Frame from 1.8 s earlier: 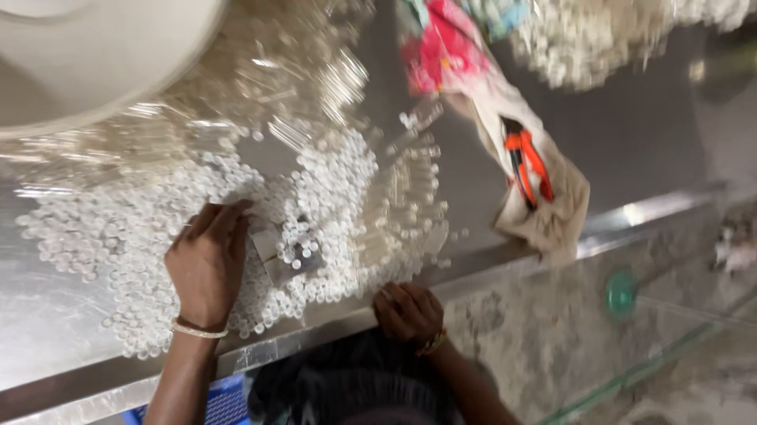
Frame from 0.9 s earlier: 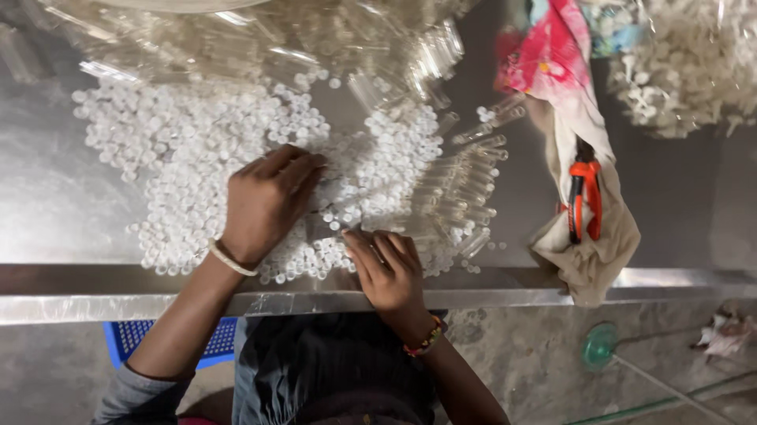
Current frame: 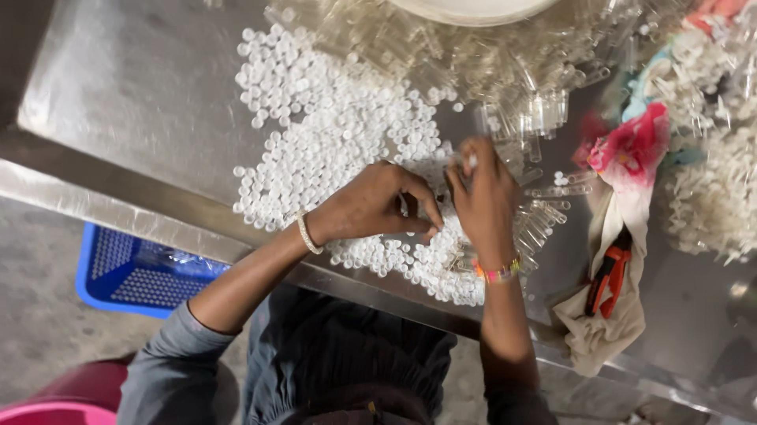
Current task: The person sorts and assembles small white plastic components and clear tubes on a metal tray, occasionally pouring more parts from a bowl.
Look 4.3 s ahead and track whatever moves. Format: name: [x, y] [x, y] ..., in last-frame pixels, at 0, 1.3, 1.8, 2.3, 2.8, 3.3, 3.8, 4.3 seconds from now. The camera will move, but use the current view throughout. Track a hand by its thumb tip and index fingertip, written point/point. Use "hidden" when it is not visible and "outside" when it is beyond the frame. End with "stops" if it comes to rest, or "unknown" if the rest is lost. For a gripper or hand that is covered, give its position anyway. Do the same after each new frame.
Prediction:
bunch of clear tubes with white caps: hidden [498, 243] [501, 246] [504, 250] [506, 253] [495, 224] [485, 196] [475, 169]
left hand: [430, 224]/[441, 219] [393, 193]/[403, 180] [444, 247]/[447, 237] [449, 265]/[457, 250] [435, 240]/[434, 222] [422, 191]/[438, 175] [399, 178]/[402, 169] [398, 176]/[411, 168]
right hand: [450, 167]/[464, 151] [483, 218]/[486, 218] [473, 152]/[489, 147] [491, 146]/[504, 133] [481, 228]/[486, 245] [433, 202]/[450, 211] [424, 205]/[421, 187] [467, 156]/[479, 153]

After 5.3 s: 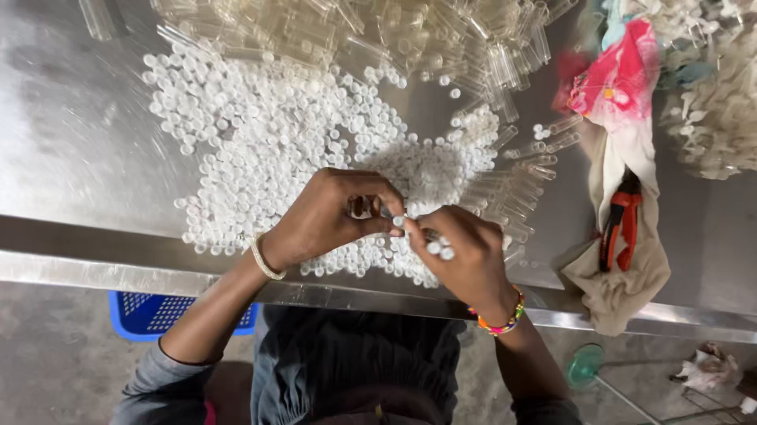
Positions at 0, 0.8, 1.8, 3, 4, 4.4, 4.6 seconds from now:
bunch of clear tubes with white caps: [439, 247] [463, 221] [406, 237] [454, 207] [394, 241] [510, 170] [479, 178]
left hand: [397, 230]/[401, 209] [366, 186]/[379, 174] [381, 176]/[390, 163] [402, 211]/[411, 204] [360, 179]/[374, 160] [369, 174]/[369, 170] [404, 205]/[405, 200]
right hand: [414, 214]/[426, 218] [450, 183]/[452, 189] [388, 218]/[409, 225] [430, 188]/[434, 169] [369, 218]/[386, 214] [502, 174]/[516, 161] [478, 176]/[470, 154]

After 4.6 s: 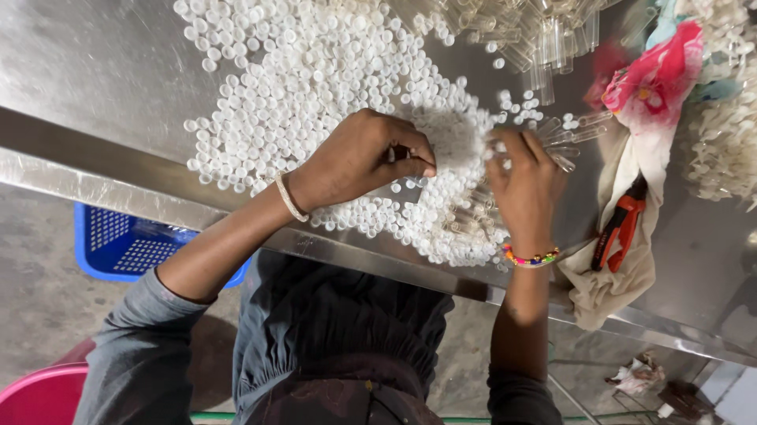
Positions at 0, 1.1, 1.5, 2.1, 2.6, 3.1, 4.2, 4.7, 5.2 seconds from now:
bunch of clear tubes with white caps: [500, 155] [405, 208] [503, 183] [478, 221] [426, 223] [482, 246] [429, 218] [430, 206] [442, 188]
left hand: [427, 169]/[428, 164] [365, 112]/[373, 103] [361, 120]/[403, 107] [416, 175]/[423, 165] [396, 182]/[405, 169] [397, 142]/[391, 140] [393, 173]/[407, 155] [392, 171]/[411, 144] [391, 168]/[405, 144]
right hand: [499, 153]/[497, 128] [389, 190]/[402, 190] [498, 180]/[506, 163] [446, 191]/[466, 182] [404, 201]/[423, 195] [446, 207]/[474, 207] [396, 192]/[419, 190] [397, 181]/[429, 187] [406, 181]/[427, 153]

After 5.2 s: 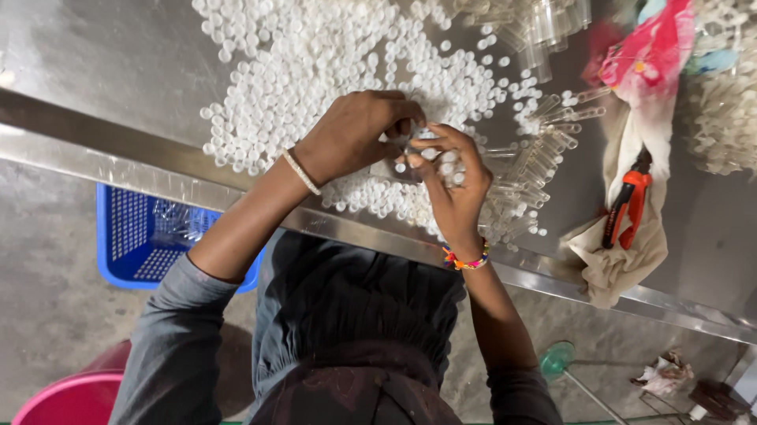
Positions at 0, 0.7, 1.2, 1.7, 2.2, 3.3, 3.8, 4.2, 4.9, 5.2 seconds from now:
pink floral cloth: [647, 57] [647, 57] [647, 57] [647, 57] [647, 57] [671, 85] [678, 103] [689, 106] [672, 128] [679, 125]
bunch of clear tubes with white caps: [447, 165] [451, 204] [592, 94] hidden hidden hidden hidden hidden hidden hidden
clear plastic tube: hidden hidden hidden hidden hidden [438, 14] [654, 138] [677, 136] [667, 143] [668, 125]
left hand: [398, 150]/[411, 125] [399, 153]/[414, 118] [396, 155]/[414, 126] [366, 35]/outside outside [441, 38]/outside [628, 156]/[684, 112] [653, 151]/[708, 118] [646, 154]/[694, 130] [647, 138]/[678, 110]
right hand: [412, 160]/[431, 131] [428, 186]/[445, 184] [530, 34]/[560, 17] [554, 74]/[580, 58] [619, 172]/[639, 159] [639, 124]/[700, 104] [680, 138]/[698, 127] [678, 143]/[696, 133] [681, 146]/[687, 141] [680, 148]/[689, 147]

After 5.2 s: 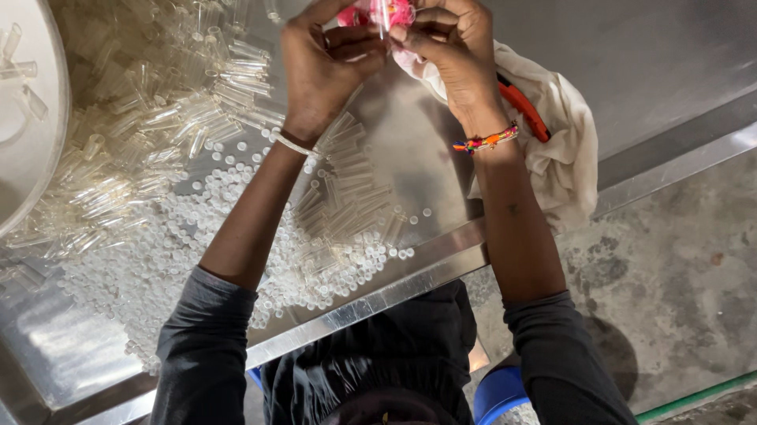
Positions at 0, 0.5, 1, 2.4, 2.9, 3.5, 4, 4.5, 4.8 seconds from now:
pink floral cloth: [381, 14] [377, 20] [371, 29] [336, 59] [325, 40] [352, 3] [390, 5] [400, 2] [379, 7]
clear plastic tube: [384, 19] [390, 34] [393, 53] hidden hidden hidden hidden hidden hidden
clear plastic tube: hidden hidden hidden hidden [140, 206] [350, 35] hidden hidden hidden
left hand: [386, 48]/[372, 3] [390, 64]/[381, 8] [384, 91]/[386, 27] [174, 198]/[140, 206] [160, 207]/[115, 203] [364, 64]/outside [415, 36]/outside [418, 29]/outside [413, 28]/outside
right hand: [399, 28]/[408, 14] [400, 28]/[413, 8] [422, 41]/[418, 14] [400, 56]/[403, 31] [389, 41]/[395, 6] [406, 11]/outside [416, 14]/outside outside [422, 3]/outside

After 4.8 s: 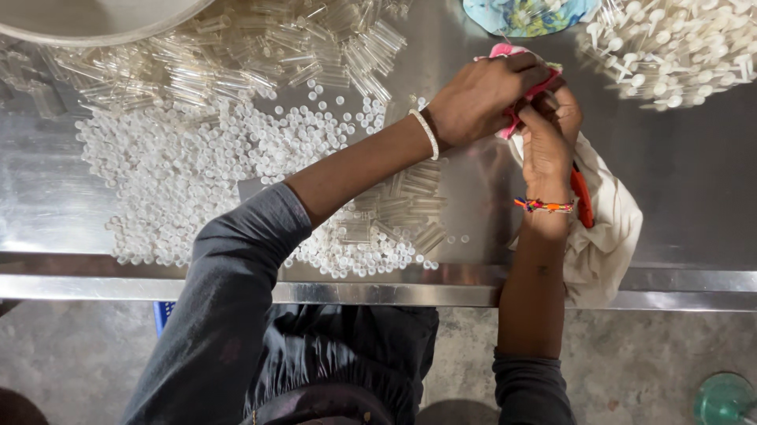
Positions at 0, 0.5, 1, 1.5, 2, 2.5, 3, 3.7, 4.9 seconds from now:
pink floral cloth: [520, 85] [518, 96] [524, 102] [514, 102] [506, 88] [505, 91] [502, 90] [509, 93] [512, 104]
left hand: [517, 113]/[555, 67] [514, 108]/[540, 71] [518, 113]/[538, 76] [486, 115]/[506, 84] [275, 57]/[280, 29] [305, 39]/[275, 29] [318, 55]/[297, 25] [505, 119]/[539, 57] [514, 110]/[548, 70]
right hand: [520, 102]/[533, 75] [517, 109]/[527, 84] [523, 107]/[530, 83] [524, 107]/[535, 89] [526, 94]/[537, 74] [521, 97]/[530, 78] [519, 93]/[525, 77] [504, 99]/[512, 81] [513, 106]/[526, 87]

